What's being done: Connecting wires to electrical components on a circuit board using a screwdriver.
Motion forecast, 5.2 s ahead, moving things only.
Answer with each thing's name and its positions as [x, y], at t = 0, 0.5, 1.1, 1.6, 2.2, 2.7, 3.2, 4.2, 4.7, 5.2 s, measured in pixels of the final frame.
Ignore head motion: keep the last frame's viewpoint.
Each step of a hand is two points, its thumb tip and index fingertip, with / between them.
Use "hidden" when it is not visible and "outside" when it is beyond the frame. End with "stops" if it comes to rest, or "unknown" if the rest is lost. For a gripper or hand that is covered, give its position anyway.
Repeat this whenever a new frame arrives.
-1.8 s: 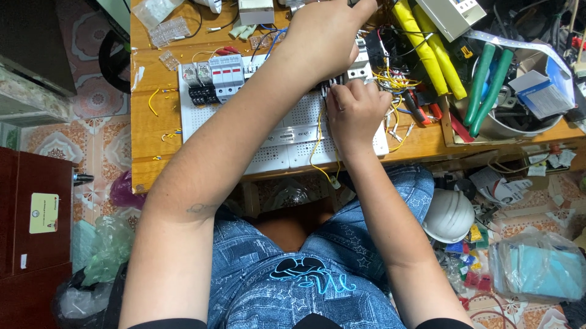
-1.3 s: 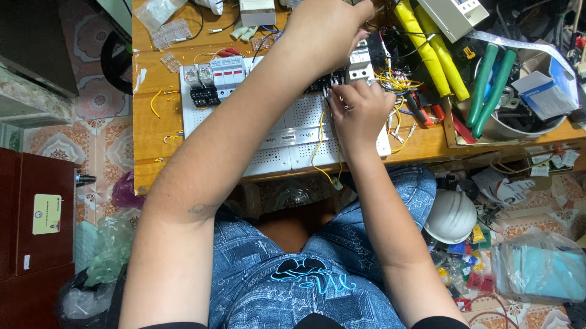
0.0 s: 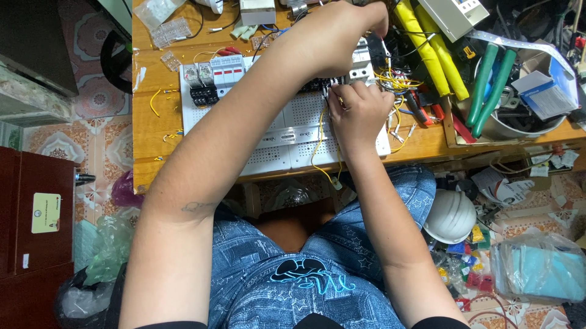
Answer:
orange and blue screwdriver: hidden hidden [318, 28] [184, 130] [177, 130] [181, 129] [181, 129] [182, 130] stops
short red wire: hidden hidden hidden [335, 95] [331, 96] [325, 101] [331, 102] [331, 102] [330, 103] [326, 98]
left hand: [338, 55]/[375, 37] [333, 45]/[372, 28] [328, 29]/[318, 37] [173, 135]/[171, 117] [168, 137]/[165, 124] [172, 137]/[169, 125] [173, 138]/[172, 126] [173, 138]/[171, 126] [176, 140]/[174, 128] [177, 140]/[176, 129]
right hand: [331, 87]/[335, 92] [331, 87]/[334, 90] [331, 86]/[335, 87] [351, 107]/[352, 91] [348, 91]/[346, 84] [320, 106]/[317, 88] [340, 73]/[333, 68] [346, 104]/[354, 91] [338, 103]/[341, 99] [311, 102]/[318, 87]

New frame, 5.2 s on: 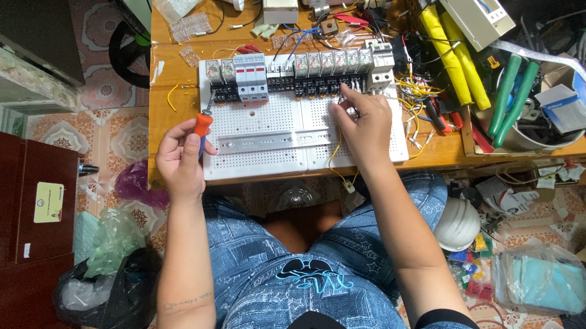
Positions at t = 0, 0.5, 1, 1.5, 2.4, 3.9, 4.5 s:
orange and blue screwdriver: [202, 128] [203, 128] [214, 130] [297, 94] [295, 97] [293, 97] [322, 69]
left hand: [194, 135]/[193, 124] [194, 137]/[193, 126] [215, 134]/[206, 119] [292, 103]/[287, 86] [291, 102]/[286, 89] [292, 101]/[280, 83] [331, 67]/[318, 38]
right hand: [331, 104]/[339, 89] [341, 106]/[341, 104] [336, 108]/[335, 113] [339, 107]/[338, 113] [341, 105]/[343, 103] [338, 96]/[338, 102] [334, 95]/[337, 102]

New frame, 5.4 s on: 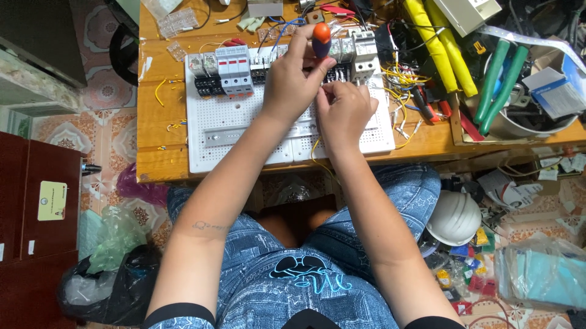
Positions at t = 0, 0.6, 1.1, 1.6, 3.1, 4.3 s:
orange and blue screwdriver: [321, 48] [316, 45] [337, 33] [333, 37] [325, 36] hidden
left hand: [333, 62]/[320, 32] [327, 61]/[312, 31] [361, 36]/outside [337, 35]/outside [330, 35]/[344, 7] [331, 28]/[339, 10]

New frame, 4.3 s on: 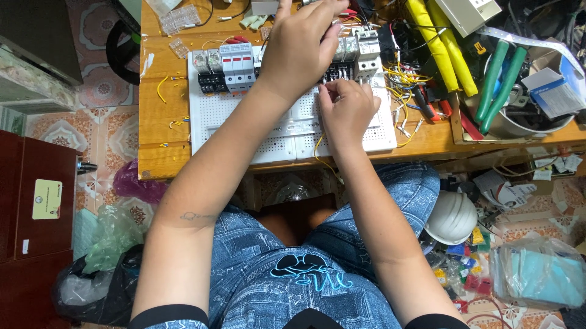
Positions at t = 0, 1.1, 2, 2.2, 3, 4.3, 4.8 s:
left hand: [338, 26]/[346, 9] [343, 33]/outside [345, 33]/outside [348, 31]/outside [340, 35]/[357, 3] [342, 44]/[343, 7] [337, 51]/[353, 33]

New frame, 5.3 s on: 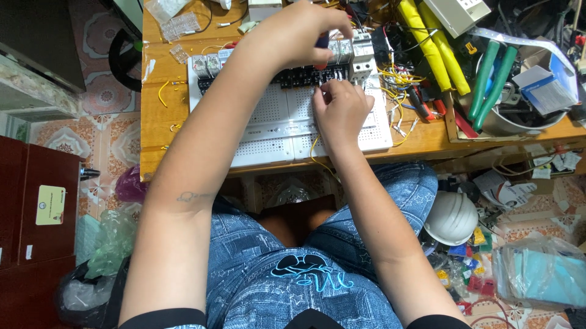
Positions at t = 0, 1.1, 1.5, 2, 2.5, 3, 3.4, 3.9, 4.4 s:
orange and blue screwdriver: [322, 48] [229, 132] [159, 128] [176, 125] [178, 123] [179, 124] [179, 123] [179, 122] [184, 123]
short yellow wire with white ends: hidden hidden hidden hidden hidden [389, 78] [428, 61] [339, 86] [338, 86]
left hand: [324, 60]/[347, 42] [225, 138]/[208, 134] [154, 135]/[143, 141] [165, 132]/[151, 138] [166, 132]/[155, 135] [164, 130]/[155, 135] [165, 130]/[156, 134] [168, 130]/[156, 134] [170, 131]/[158, 135]
right hand: [317, 88]/[321, 94] [385, 81]/[382, 86] [353, 115]/[365, 102] [344, 125]/[347, 115] [409, 94]/[413, 85] [394, 85]/[394, 83] [431, 65]/[433, 62] [339, 88]/[340, 86] [340, 84]/[339, 85]

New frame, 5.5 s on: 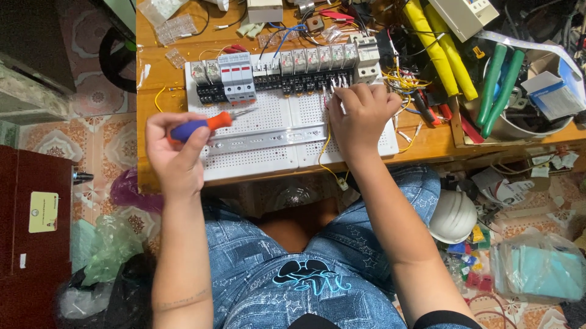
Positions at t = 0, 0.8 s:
orange and blue screwdriver: [209, 124] [333, 39]
left hand: [203, 124]/[177, 118] [347, 43]/[340, 11]

